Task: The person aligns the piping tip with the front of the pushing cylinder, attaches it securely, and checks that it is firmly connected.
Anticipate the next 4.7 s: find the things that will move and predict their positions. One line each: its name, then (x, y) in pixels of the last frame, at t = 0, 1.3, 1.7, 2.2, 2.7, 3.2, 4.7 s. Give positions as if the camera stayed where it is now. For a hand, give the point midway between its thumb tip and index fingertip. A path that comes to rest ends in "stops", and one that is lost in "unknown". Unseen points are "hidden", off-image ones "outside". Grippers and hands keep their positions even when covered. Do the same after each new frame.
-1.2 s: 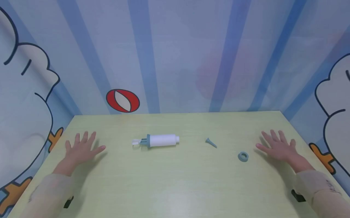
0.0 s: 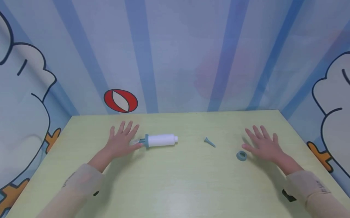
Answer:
blue coupler ring: (242, 156) (242, 156) (242, 156) (242, 156) (242, 156) (241, 155) (236, 145)
left hand: (143, 132) (189, 135) (196, 138) (201, 136) (205, 136) (205, 139) (198, 138)
right hand: (239, 134) (233, 144) (233, 146) (234, 149) (235, 152) (236, 152) (231, 143)

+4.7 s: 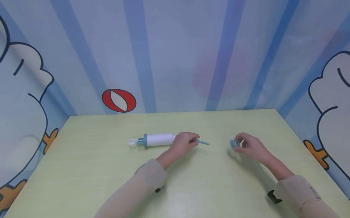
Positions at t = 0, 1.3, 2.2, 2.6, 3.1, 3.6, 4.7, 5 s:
narrow blue piping tip: (201, 142) (207, 145) (210, 144) (212, 147) stops
blue coupler ring: (234, 144) (213, 145) (207, 144) stops
left hand: (197, 138) (202, 141) (202, 140) (202, 140) (202, 142) (195, 141) (171, 137) (169, 137)
right hand: (229, 141) (210, 143) (204, 142) (203, 142) (202, 143) stops

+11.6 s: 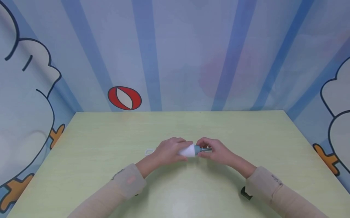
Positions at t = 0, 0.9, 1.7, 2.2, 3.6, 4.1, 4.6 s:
white piping syringe cylinder: (174, 151) (173, 152) (172, 158) (162, 146) (156, 133) stops
narrow blue piping tip: (205, 150) (204, 151) (202, 157) (190, 145) hidden (183, 132) (183, 132)
blue coupler ring: (197, 150) (197, 151) (195, 157) (183, 145) (176, 132) stops
left hand: (188, 149) (188, 149) (186, 154) (176, 143) (170, 129) (167, 129) (161, 128)
right hand: (194, 147) (193, 148) (192, 153) (182, 143) (174, 131) (177, 128) (192, 126)

